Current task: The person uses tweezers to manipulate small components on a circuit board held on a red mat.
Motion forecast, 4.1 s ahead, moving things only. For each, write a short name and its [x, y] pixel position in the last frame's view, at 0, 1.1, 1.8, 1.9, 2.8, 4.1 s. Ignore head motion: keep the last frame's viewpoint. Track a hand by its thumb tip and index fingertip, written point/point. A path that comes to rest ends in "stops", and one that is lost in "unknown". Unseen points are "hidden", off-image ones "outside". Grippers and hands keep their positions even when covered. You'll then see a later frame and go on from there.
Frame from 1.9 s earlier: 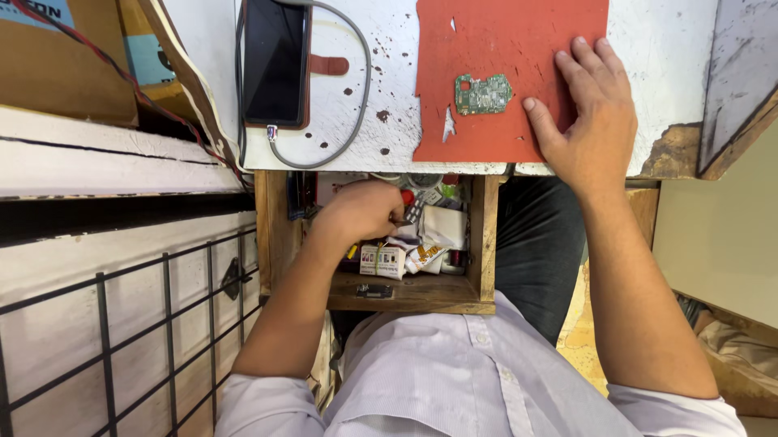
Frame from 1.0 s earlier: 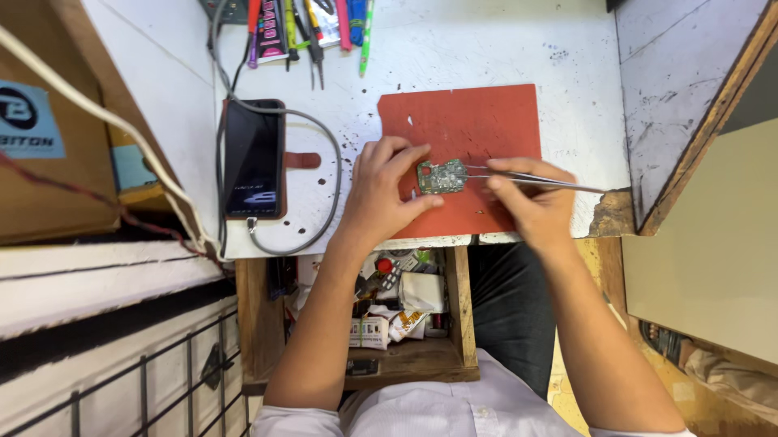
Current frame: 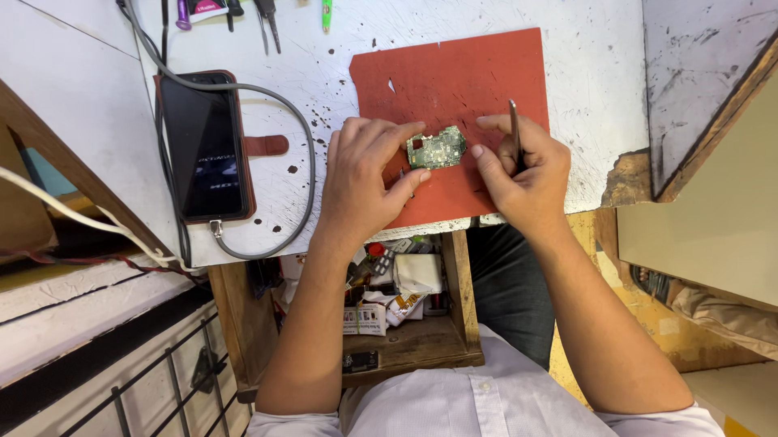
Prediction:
metal tweezers: [515, 136] [498, 149] [493, 153] [492, 153] [495, 155] [513, 129]
left hand: [429, 178]/[420, 128] [428, 185]/[421, 128] [434, 159]/[429, 122] [434, 158]/[430, 121] [430, 149]/[435, 125] [456, 183]/[442, 118]
right hand: [480, 150]/[483, 124] [457, 180]/[470, 127] [455, 181]/[463, 129] [455, 183]/[463, 129] [456, 183]/[463, 131] [477, 169]/[482, 133]

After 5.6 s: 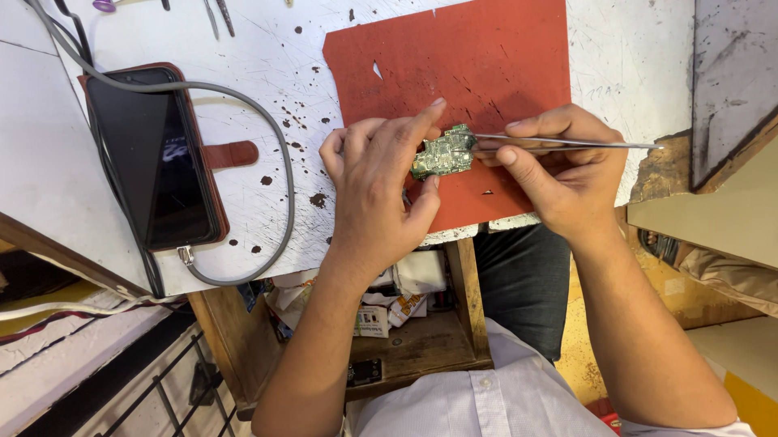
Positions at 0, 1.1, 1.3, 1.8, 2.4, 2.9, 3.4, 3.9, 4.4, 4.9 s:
metal tweezers: [565, 144] [573, 149] [574, 150] [574, 149] [567, 157] [546, 165] [538, 171] stops
left hand: [430, 182]/[437, 106] [430, 173]/[450, 110] [431, 174]/[451, 112] [437, 179]/[445, 104] [437, 183]/[418, 129] stops
right hand: [505, 149]/[517, 137] [514, 154]/[532, 150] [513, 154]/[531, 150] [513, 156]/[531, 152] [501, 161]/[525, 152] [488, 169]/[510, 154] [478, 174]/[502, 159] stops

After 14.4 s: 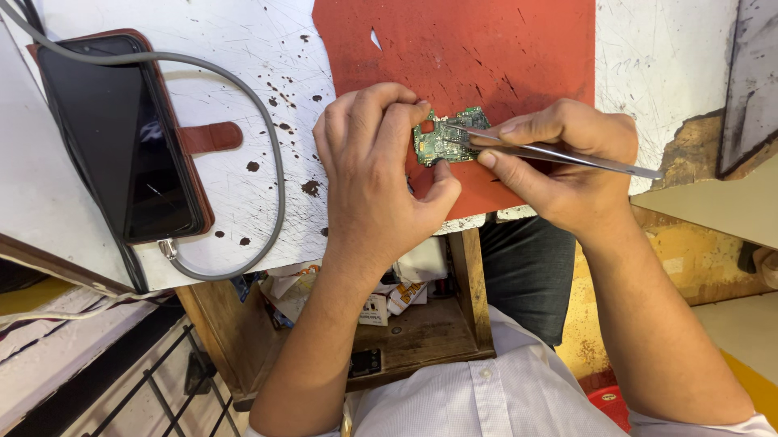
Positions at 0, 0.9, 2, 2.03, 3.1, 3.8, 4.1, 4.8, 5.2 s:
metal tweezers: [552, 153] [555, 158] [557, 156] [557, 156] [554, 158] [555, 159] [574, 153] [557, 159] [572, 146]
right hand: [485, 153]/[511, 145] [487, 154]/[512, 145] [487, 154]/[512, 146] [487, 154]/[512, 145] [487, 160]/[510, 143] [489, 157]/[511, 142] [504, 147]/[529, 145] [489, 152]/[515, 144] [504, 139]/[534, 136]

